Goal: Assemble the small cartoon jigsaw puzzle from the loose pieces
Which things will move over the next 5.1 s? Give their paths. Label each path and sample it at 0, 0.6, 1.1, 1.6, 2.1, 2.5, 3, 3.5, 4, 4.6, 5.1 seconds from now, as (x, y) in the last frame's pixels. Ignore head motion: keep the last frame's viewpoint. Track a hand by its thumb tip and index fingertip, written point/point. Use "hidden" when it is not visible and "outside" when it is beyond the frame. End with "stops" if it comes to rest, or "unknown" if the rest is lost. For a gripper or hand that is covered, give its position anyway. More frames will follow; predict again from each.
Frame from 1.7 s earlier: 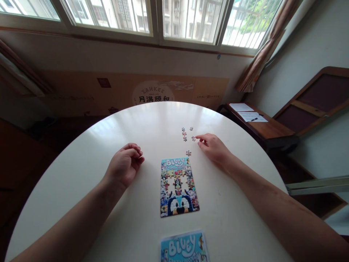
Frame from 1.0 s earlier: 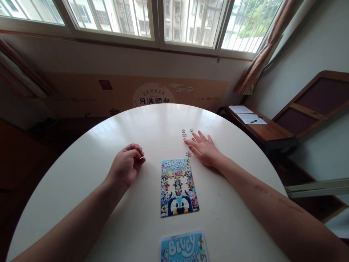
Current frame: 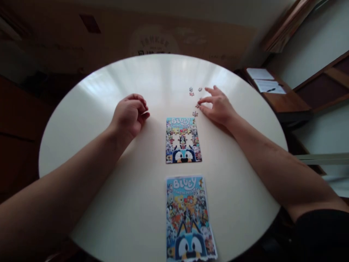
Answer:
small jigsaw piece: (197, 106) (205, 114) (208, 123) (208, 127) (207, 127) (204, 121) (183, 136) (176, 146) (175, 145) (175, 146) hidden
left hand: (145, 115)/(142, 106) (145, 116)/(144, 107) (146, 115)/(144, 108) (146, 115)/(144, 108) (146, 114)/(143, 108) (146, 115)/(146, 109) (181, 134)/(177, 139) (172, 145)/(174, 150) (170, 144)/(170, 144) (171, 144)/(171, 144) (177, 136)/(176, 126)
right hand: (202, 110)/(199, 107) (206, 116)/(206, 116) (210, 124)/(210, 124) (212, 129)/(212, 131) (213, 125)/(210, 126) (208, 122)/(206, 126) (184, 141)/(186, 145) (180, 145)/(179, 150) (180, 144)/(179, 147) (182, 145)/(179, 148) (204, 100)/(208, 104)

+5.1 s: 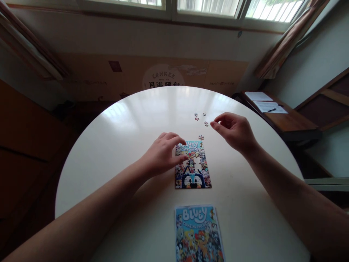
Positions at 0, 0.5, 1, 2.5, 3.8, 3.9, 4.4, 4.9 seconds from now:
small jigsaw piece: (196, 114) (196, 114) (196, 114) (194, 114) (194, 148) (194, 148) (192, 152) (193, 164)
left hand: (187, 158)/(185, 147) (186, 164)/(183, 140) (185, 164)/(183, 142) (182, 149)/(179, 135) (195, 151)/(193, 157) (197, 152)/(194, 159) (190, 152)/(188, 159) (184, 157)/(184, 159)
right hand: (211, 125)/(214, 127) (224, 116)/(222, 116) (217, 121)/(212, 116) (189, 111)/(191, 109) (195, 146)/(197, 135) (194, 146)/(197, 136) (198, 159)/(193, 155) (197, 168)/(195, 171)

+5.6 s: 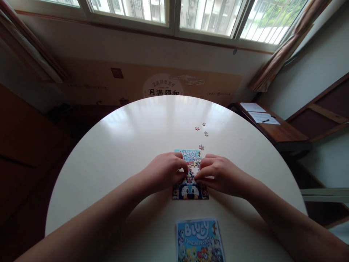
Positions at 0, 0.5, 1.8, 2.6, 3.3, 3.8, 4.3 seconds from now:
small jigsaw piece: (201, 147) (201, 147) (201, 147) (201, 147) (213, 154) stops
left hand: (184, 174)/(187, 177) (184, 174)/(194, 176) (186, 184)/(196, 181) (187, 167)/(191, 154) (185, 167)/(185, 151) (184, 167)/(184, 152) (182, 167)/(185, 154)
right hand: (199, 181)/(198, 184) (210, 171)/(199, 171) (213, 180)/(198, 185) (208, 151)/(201, 142) (217, 155)/(213, 156) (211, 156)/(210, 155) (217, 159)/(210, 154)

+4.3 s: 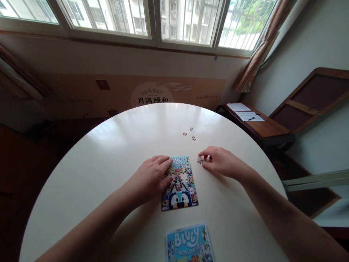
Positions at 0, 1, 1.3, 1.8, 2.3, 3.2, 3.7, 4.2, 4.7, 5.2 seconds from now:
small jigsaw piece: (200, 161) (194, 171) (185, 175) (182, 177) (182, 179) hidden hidden hidden hidden hidden
left hand: (171, 176)/(174, 163) (173, 176)/(176, 162) (173, 179)/(178, 166) (174, 180)/(178, 170) (175, 180)/(179, 171) (174, 184)/(187, 180) (182, 190)/(189, 183) (183, 192)/(191, 178) (179, 191)/(192, 184) (198, 220)/(201, 185)
right hand: (205, 164)/(199, 160) (196, 174)/(194, 174) (188, 176)/(182, 174) (187, 178)/(182, 180) (186, 179)/(183, 182) (206, 142)/(203, 140) (208, 143)/(205, 139) (207, 144)/(204, 139) (205, 144)/(202, 135) (200, 133)/(194, 124)

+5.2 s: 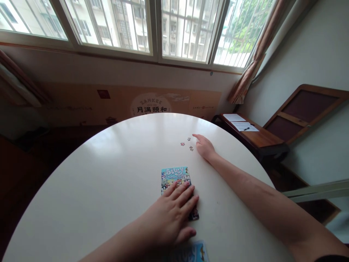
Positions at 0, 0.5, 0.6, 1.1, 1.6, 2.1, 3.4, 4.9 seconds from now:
small jigsaw piece: (189, 139) (189, 139) (189, 140) (192, 144) (200, 150) (203, 157) (206, 171) (183, 185)
left hand: (197, 237)/(200, 198) (199, 240)/(200, 199) (197, 234)/(199, 195) (168, 172)/(170, 156) (170, 175)/(172, 159) (170, 177)/(173, 161) (175, 178)/(179, 171) (175, 189)/(181, 185)
right hand: (199, 143)/(193, 135) (192, 140)/(189, 138) (192, 140)/(190, 138) (193, 142)/(192, 142) (205, 146)/(202, 148) (206, 156)/(205, 158) (217, 179)/(217, 177) (189, 185)/(190, 190)

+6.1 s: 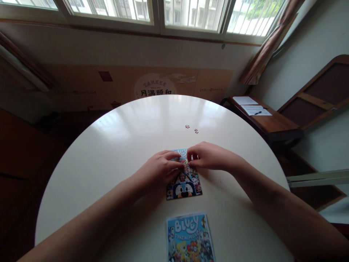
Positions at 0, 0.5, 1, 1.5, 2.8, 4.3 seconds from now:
left hand: (180, 169)/(186, 169) (178, 170)/(185, 169) (174, 171)/(186, 168) (186, 177)/(190, 164) (191, 175)/(194, 158) (156, 140)/(162, 137)
right hand: (191, 165)/(190, 165) (188, 164)/(191, 163) (190, 164)/(192, 160) (188, 165)/(193, 162) (200, 131)/(200, 123) (190, 133)/(190, 132)

